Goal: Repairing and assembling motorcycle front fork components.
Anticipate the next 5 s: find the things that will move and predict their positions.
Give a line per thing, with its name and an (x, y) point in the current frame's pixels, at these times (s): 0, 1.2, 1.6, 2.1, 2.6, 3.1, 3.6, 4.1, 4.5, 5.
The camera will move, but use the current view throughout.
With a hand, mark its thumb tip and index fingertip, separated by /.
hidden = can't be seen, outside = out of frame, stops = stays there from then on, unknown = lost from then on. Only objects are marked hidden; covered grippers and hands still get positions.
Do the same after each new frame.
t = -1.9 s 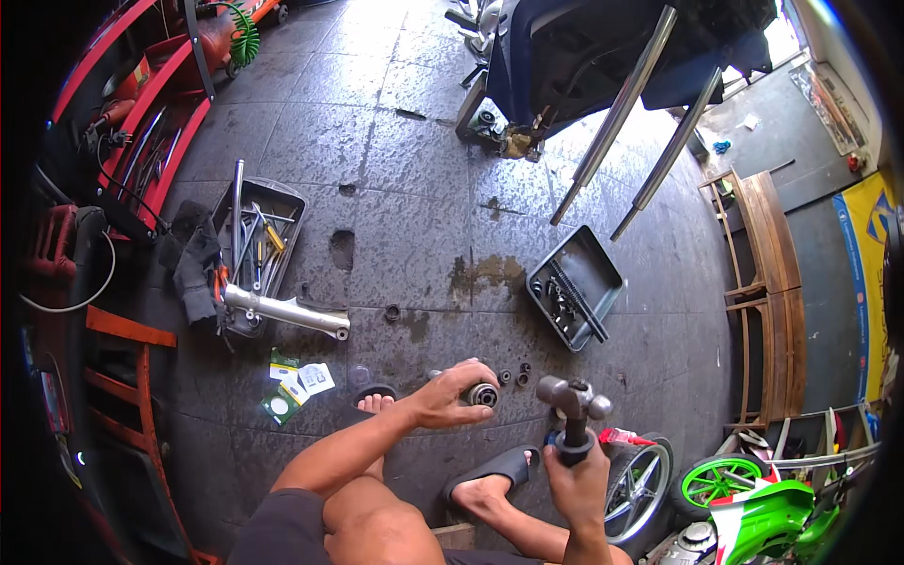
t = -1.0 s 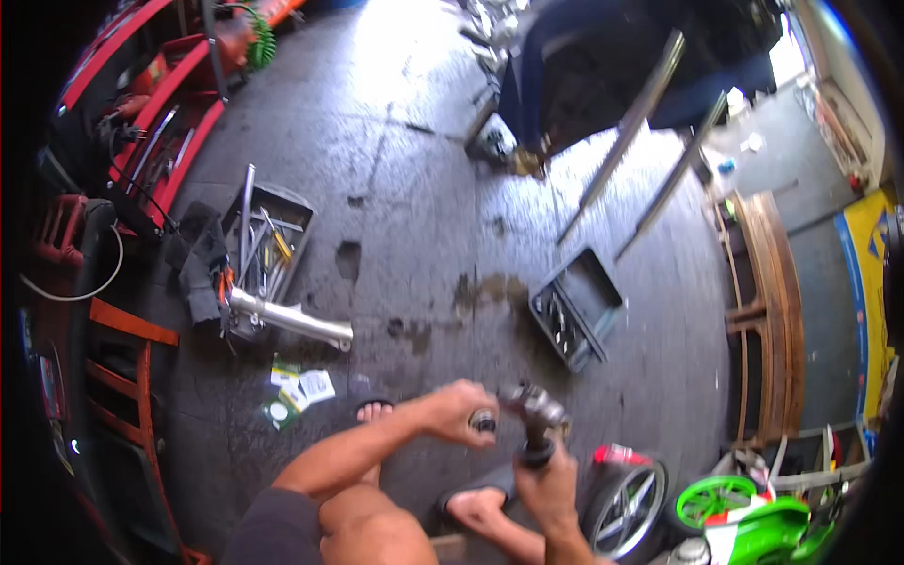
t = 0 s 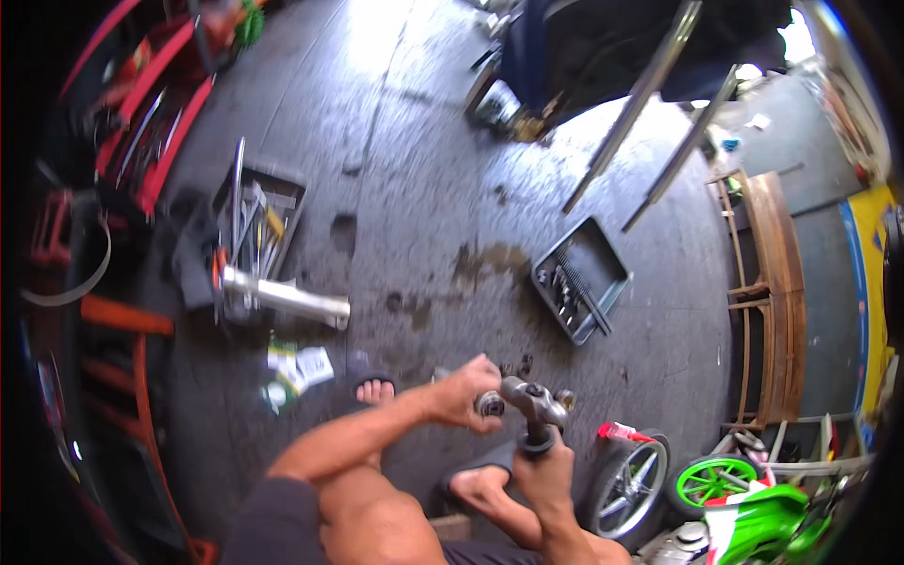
ball-peen hammer with dark handle: (535, 414) (581, 425) (579, 405) (532, 439) (541, 408) (488, 453) (480, 440) stops
silver lower fork leg: (479, 395) (478, 396) (479, 396) (475, 391) (473, 393) (476, 395) (433, 384) (426, 390) (420, 396) (461, 418)
steel ball bearing: (492, 405) (492, 404) (492, 404) (491, 398) (486, 402) (491, 405) (509, 428) (497, 434) (491, 442) (518, 453)
left hand: (491, 434)/(492, 407) (492, 425)/(498, 400) (494, 424)/(497, 400) (493, 419)/(493, 389) (482, 428)/(489, 400) (493, 422)/(496, 397) (491, 425)/(488, 414) (477, 428)/(475, 419) (462, 437)/(464, 425) (481, 461)/(489, 430)
right hand: (518, 447)/(536, 430) (548, 462)/(564, 447) (546, 439)/(559, 433) (509, 472)/(519, 467) (517, 447)/(534, 427) (499, 471)/(508, 455) (501, 440)/(525, 413) (497, 443)/(515, 413) (487, 444)/(506, 411) (542, 458)/(527, 413)

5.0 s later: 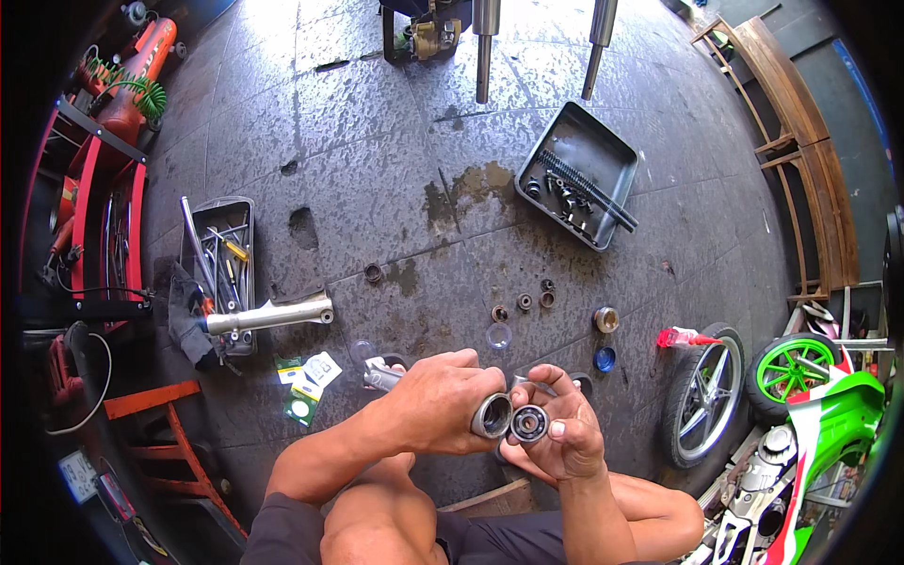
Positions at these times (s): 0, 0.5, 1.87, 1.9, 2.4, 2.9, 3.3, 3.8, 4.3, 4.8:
ball-peen hammer with dark handle: (484, 411) (484, 411) (484, 411) (484, 411) (484, 411) (484, 411) (484, 411) (484, 411) (484, 411) (539, 404)
silver lower fork leg: (445, 397) (492, 413) (479, 414) (479, 414) (485, 395) (275, 252) (267, 257) stops
silver lower fork leg with caliper mounts: (268, 316) (268, 316) (268, 316) (268, 316) (268, 316) (268, 316) (276, 317) (413, 331) (480, 355) (467, 362)
steel ball bearing: (528, 422) (545, 431) (541, 436) (542, 436) (551, 433) (538, 427) (527, 423) (481, 361) (471, 361) (485, 374)
left hand: (492, 436)/(490, 399) (510, 446)/(511, 408) (510, 443)/(508, 416) (510, 443)/(508, 415) (511, 418)/(499, 387) (230, 246)/(246, 258) (232, 310)/(217, 334) (435, 341)/(401, 312) (492, 370)/(477, 338) (501, 397)/(488, 349)
right hand: (557, 426)/(533, 367) (580, 438)/(548, 374) (573, 445)/(546, 377) (573, 445)/(546, 377) (581, 441)/(556, 377) (558, 432)/(533, 379) (549, 426)/(531, 375) (479, 384)/(501, 322) (475, 375)/(465, 315) (540, 422)/(556, 379)

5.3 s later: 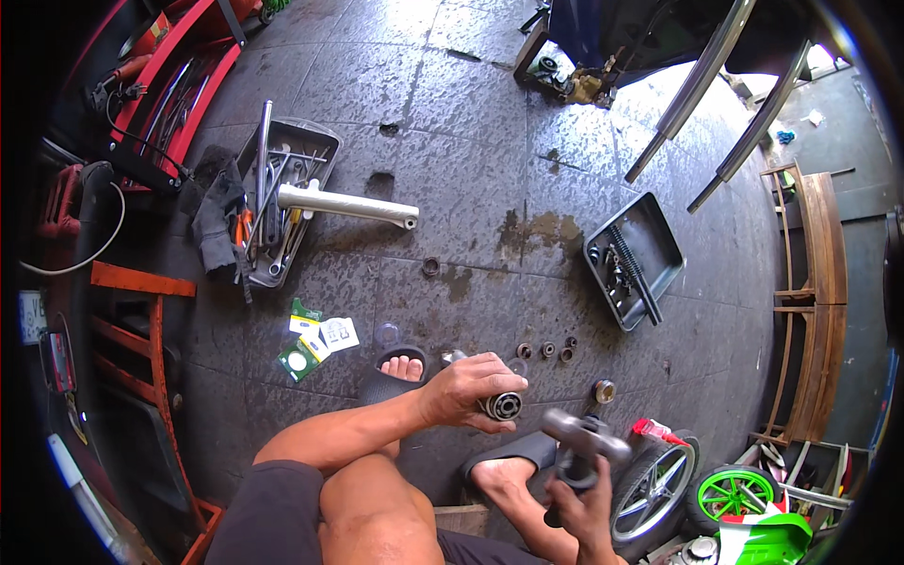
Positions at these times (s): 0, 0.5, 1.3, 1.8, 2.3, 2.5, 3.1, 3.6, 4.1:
ball-peen hammer with dark handle: (581, 449) (595, 489) (578, 452) (571, 439) (594, 462) (584, 412) (634, 459) (608, 428) (584, 431)
silver lower fork leg with caliper mounts: (484, 390) (486, 390) (489, 388) (492, 388) (493, 387) (494, 379) (498, 384) (508, 383) (508, 380)
steel ball bearing: (506, 405) (509, 405) (509, 403) (507, 404) (510, 403) (509, 393) (511, 398) (524, 394) (521, 389)
right hand: (551, 482)/(569, 455) (532, 491)/(559, 460) (539, 492)/(554, 469) (539, 479)/(565, 458) (542, 478)/(572, 459) (549, 444)/(578, 428) (578, 488)/(609, 474) (566, 464)/(593, 446) (550, 466)/(575, 452)

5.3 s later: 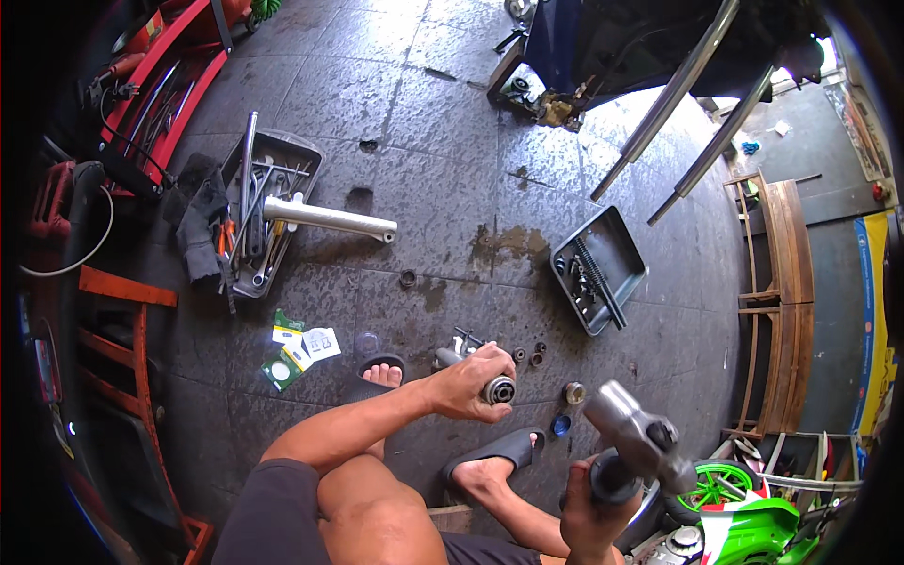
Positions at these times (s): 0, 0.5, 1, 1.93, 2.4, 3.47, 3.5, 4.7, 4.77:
ball-peen hammer with dark handle: (631, 449) (503, 438) (497, 435) (487, 431) (434, 363) hidden hidden (379, 286) (380, 296)
silver lower fork leg with caliper mounts: (482, 379) (480, 383) (415, 361) (327, 286) (299, 257) (296, 265) stops
left hand: (503, 414)/(508, 382) (505, 418)/(513, 393) (489, 420)/(492, 409) (354, 262)/(325, 260) (254, 215)/(234, 228) (89, 151)/(73, 165) (91, 151)/(74, 165) unknown
right hand: (566, 457)/(579, 455) (505, 450)/(522, 429) (526, 397)/(490, 388) (497, 453)/(507, 426) (448, 401)/(461, 364) (346, 232)/(363, 219) (326, 213)/(340, 199) (394, 307)/(399, 282) (422, 312)/(424, 287)

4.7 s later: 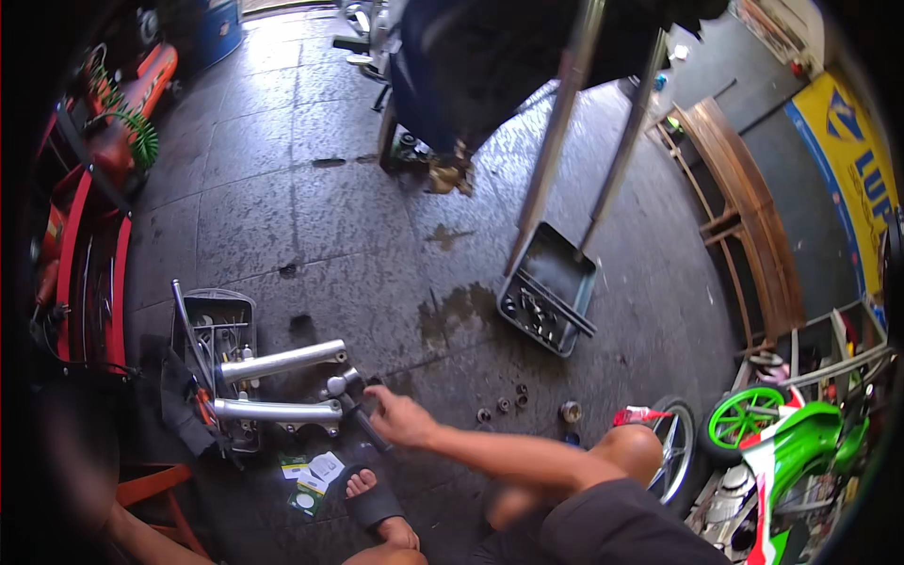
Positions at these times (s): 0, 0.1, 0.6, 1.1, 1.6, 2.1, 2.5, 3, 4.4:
silver lower fork leg with caliper mounts: (278, 411) (278, 411) (278, 411) (278, 411) (278, 411) (278, 411) (278, 411) (278, 411) (344, 438)
thin wire retaining clip: hidden hidden hidden hidden hidden (540, 313) (537, 353) (539, 431) (433, 442)
right hand: (372, 415)/(368, 390) (398, 411)/(391, 385) (568, 466)/(571, 454) (548, 390)/(550, 382) (523, 312)/(524, 308) (537, 309)/(538, 310) (542, 355)/(540, 359) (541, 428)/(546, 429) (432, 436)/(428, 428)

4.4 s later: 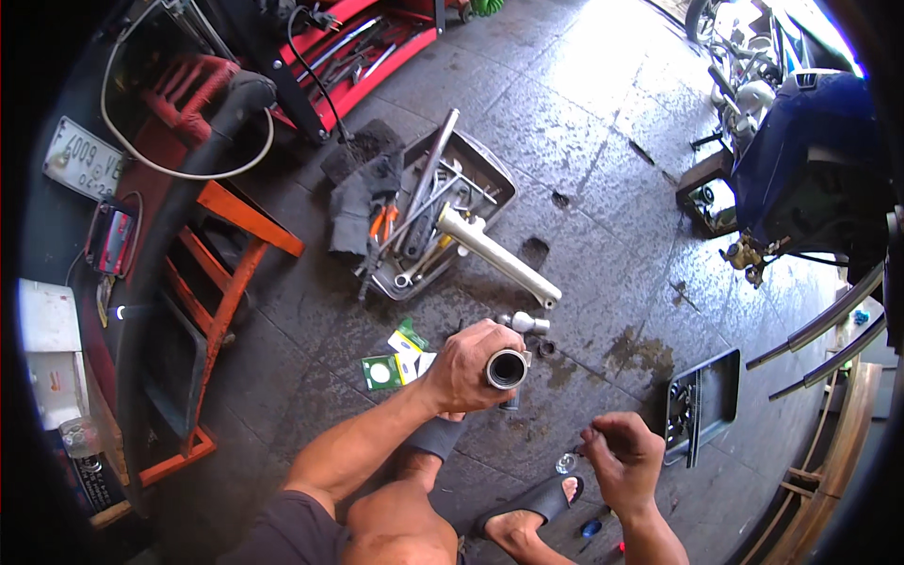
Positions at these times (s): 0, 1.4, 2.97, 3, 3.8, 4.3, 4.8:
silver lower fork leg with caliper mounts: (500, 367) (521, 374) (506, 373) (506, 374) (504, 380) (510, 385) (504, 387)
thin wire retaining clip: (582, 441) (554, 393) (524, 371) (524, 372) (522, 383) stops
left hand: (516, 378)/(518, 350) (536, 405)/(546, 350) (520, 383)/(529, 363) (520, 379)/(526, 363) (515, 382)/(524, 365) (520, 390)/(532, 371) (516, 401)/(524, 376)
right hand: (586, 435)/(591, 427) (567, 383)/(565, 375) (521, 383)/(533, 371) (519, 383)/(532, 371) (524, 392)/(536, 376) (526, 405)/(549, 383) (523, 409)/(547, 387)

